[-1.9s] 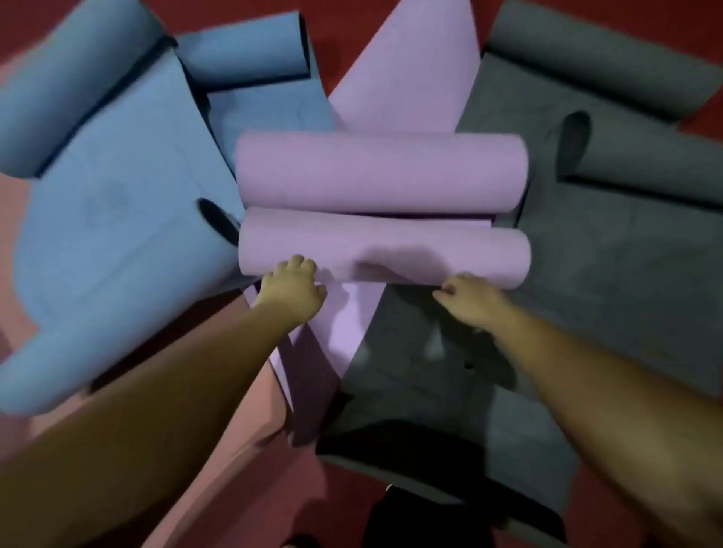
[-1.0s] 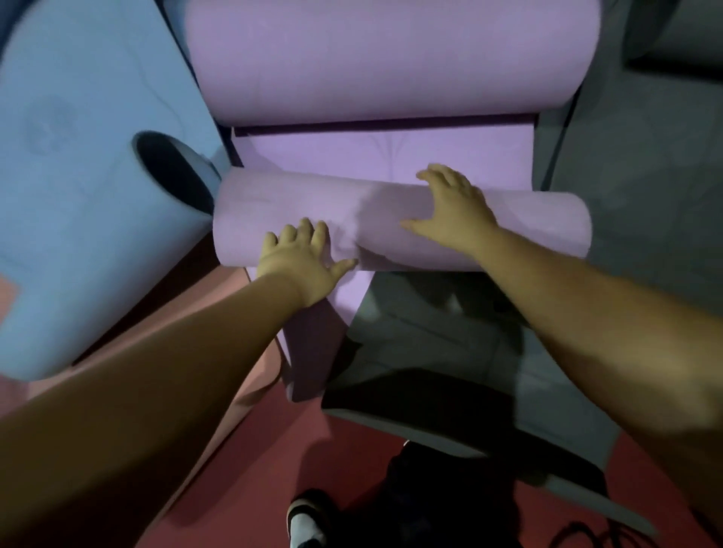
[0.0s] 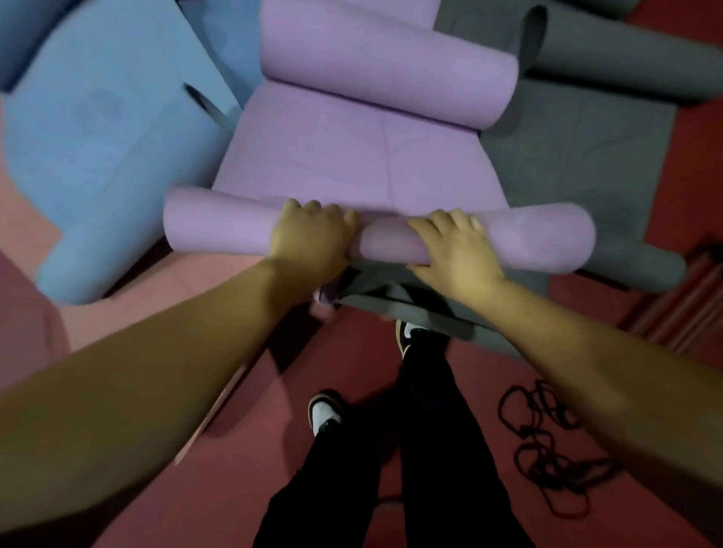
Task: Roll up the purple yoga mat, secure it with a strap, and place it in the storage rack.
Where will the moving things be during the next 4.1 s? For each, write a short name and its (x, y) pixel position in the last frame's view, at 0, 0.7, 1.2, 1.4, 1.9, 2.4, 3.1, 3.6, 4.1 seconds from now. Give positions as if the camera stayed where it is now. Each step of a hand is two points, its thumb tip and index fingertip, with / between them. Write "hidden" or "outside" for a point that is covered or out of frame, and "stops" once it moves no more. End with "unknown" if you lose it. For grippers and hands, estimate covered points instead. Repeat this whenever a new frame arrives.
purple yoga mat: (378, 164) (380, 299) (424, 362) (433, 417) (463, 539) outside outside outside (445, 542)
left hand: (344, 247)/(341, 220) (350, 352)/(354, 318) (372, 421)/(359, 408) (375, 481)/(360, 483) outside outside outside outside outside
right hand: (416, 269)/(418, 224) (410, 359)/(420, 333) (456, 423)/(459, 399) (472, 485)/(491, 427) outside outside outside outside outside

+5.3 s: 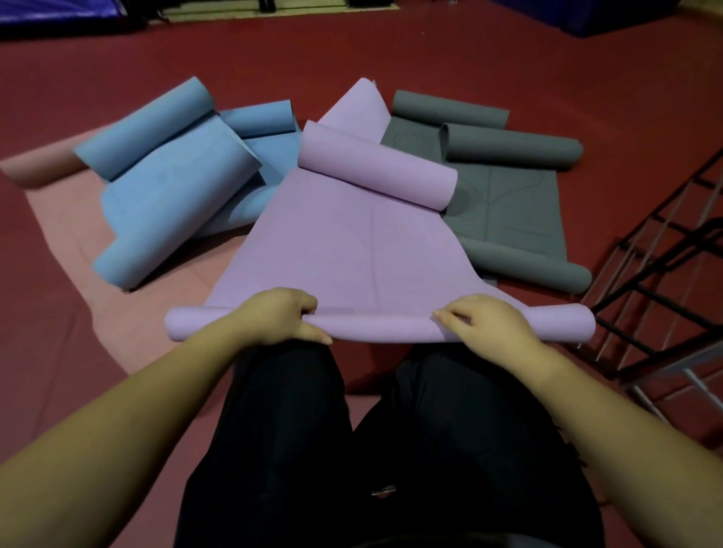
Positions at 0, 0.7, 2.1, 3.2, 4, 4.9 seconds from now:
left hand: (331, 341)/(301, 321) (312, 319)/(301, 319) (316, 296)/(302, 312) (310, 282)/(294, 306) (315, 286)/(301, 305) (310, 290)/(292, 314)
right hand: (437, 313)/(448, 328) (440, 287)/(453, 306) (430, 290)/(451, 310) (447, 284)/(449, 295) (450, 290)/(465, 311) (442, 282)/(452, 300)

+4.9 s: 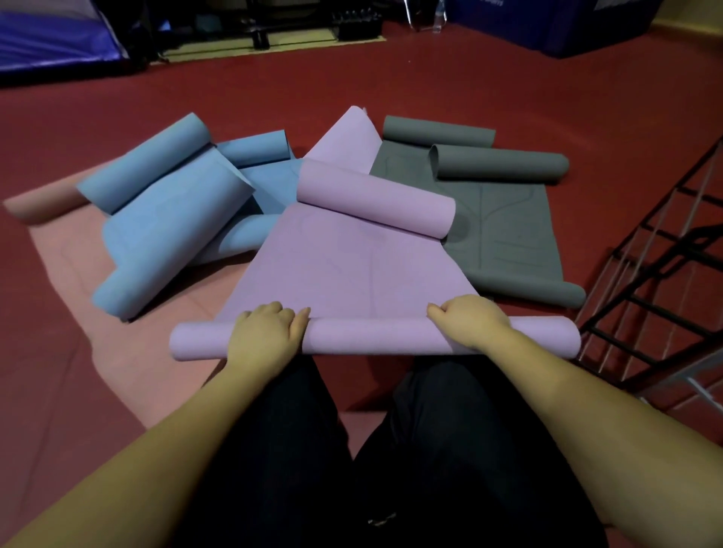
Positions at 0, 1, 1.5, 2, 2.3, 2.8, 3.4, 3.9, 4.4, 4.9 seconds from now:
purple yoga mat: (368, 271) (370, 279) (371, 278) (372, 284) (374, 295) (374, 288) (375, 281) (378, 282) (376, 295) (378, 290)
left hand: (303, 316)/(287, 340) (302, 308)/(294, 320) (311, 316)/(285, 341) (314, 295)/(291, 317) (317, 308)/(293, 316) (315, 310)/(301, 315) (313, 280)/(298, 303) (320, 298)/(298, 319) (317, 302)/(293, 312) (330, 309)/(317, 313)
right hand: (433, 302)/(445, 319) (430, 323)/(455, 338) (430, 307)/(447, 323) (431, 301)/(452, 309) (430, 319)/(443, 320) (442, 290)/(463, 317) (427, 316)/(452, 327) (424, 295)/(445, 310) (431, 303)/(447, 322) (428, 328)/(452, 335)

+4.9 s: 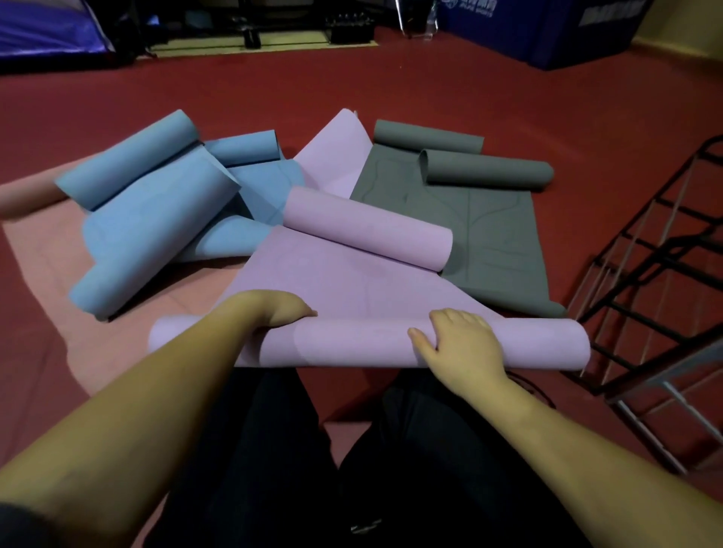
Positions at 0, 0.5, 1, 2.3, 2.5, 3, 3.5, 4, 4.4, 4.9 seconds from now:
purple yoga mat: (366, 294) (367, 290) (366, 300) (367, 295) (368, 296) (365, 312) (363, 302) (366, 304) (366, 304) (359, 313)
left hand: (317, 312)/(304, 316) (303, 317)/(280, 343) (299, 295)/(280, 316) (309, 312)/(284, 336) (312, 302)/(288, 323) (308, 304)/(283, 317) (312, 316)/(304, 315) (302, 278)/(287, 304) (303, 291)/(283, 309) (305, 299)/(282, 301)
right hand: (415, 332)/(439, 339) (408, 303)/(429, 317) (414, 302)/(436, 319) (402, 300)/(423, 312) (401, 297)/(421, 310) (408, 310)/(426, 312) (411, 305)/(430, 322) (404, 310)/(428, 323) (398, 292)/(418, 303) (406, 290)/(424, 310)

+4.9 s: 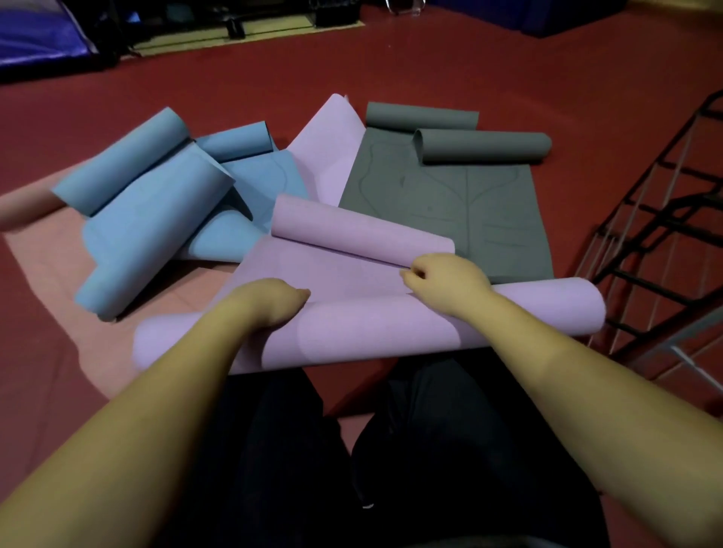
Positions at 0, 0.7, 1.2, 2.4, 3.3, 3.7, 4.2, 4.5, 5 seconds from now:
left hand: (304, 285)/(282, 290) (303, 266)/(290, 292) (307, 286)/(285, 314) (312, 290)/(297, 291) (312, 348)/(310, 284) (308, 360)/(314, 300) (311, 328)/(320, 304) (333, 367)/(312, 296) (334, 351)/(319, 284)
right hand: (405, 270)/(424, 289) (400, 293)/(424, 299) (394, 274)/(414, 286) (396, 289)/(415, 290) (395, 264)/(413, 275) (392, 273)/(406, 279) (398, 281)/(423, 288) (389, 269)/(408, 277) (387, 265)/(408, 268)

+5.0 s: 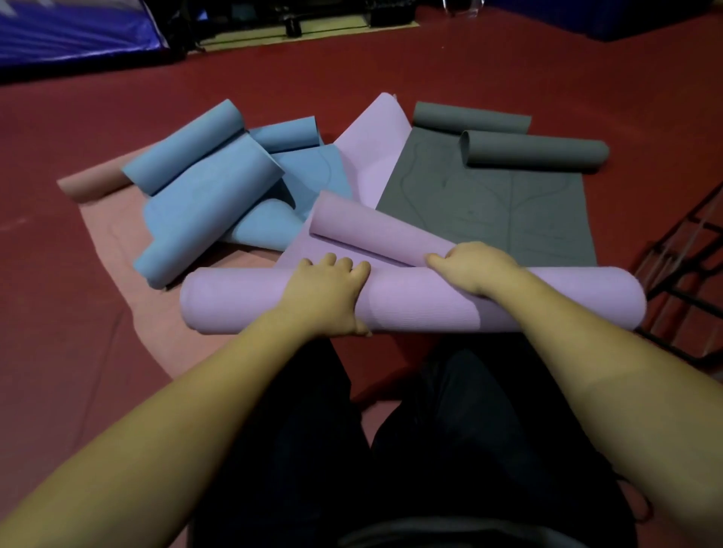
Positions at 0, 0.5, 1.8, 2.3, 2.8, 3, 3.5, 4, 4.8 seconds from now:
purple yoga mat: (404, 282) (407, 302) (403, 297) (399, 296) (393, 296) (395, 296) (395, 290) (396, 307) (394, 294)
left hand: (370, 331)/(362, 268) (373, 322)/(368, 286) (366, 336)/(363, 267) (364, 307)/(368, 277) (371, 296)/(365, 263) (367, 338)/(359, 264) (363, 327)/(364, 255) (364, 315)/(368, 281) (361, 350)/(359, 272)
right hand: (429, 255)/(448, 262) (440, 247)/(459, 269) (422, 249)/(437, 256) (428, 260)/(443, 269) (423, 261)/(445, 272) (421, 256)/(440, 271) (419, 244)/(441, 258) (423, 242)/(440, 260) (416, 252)/(438, 270)

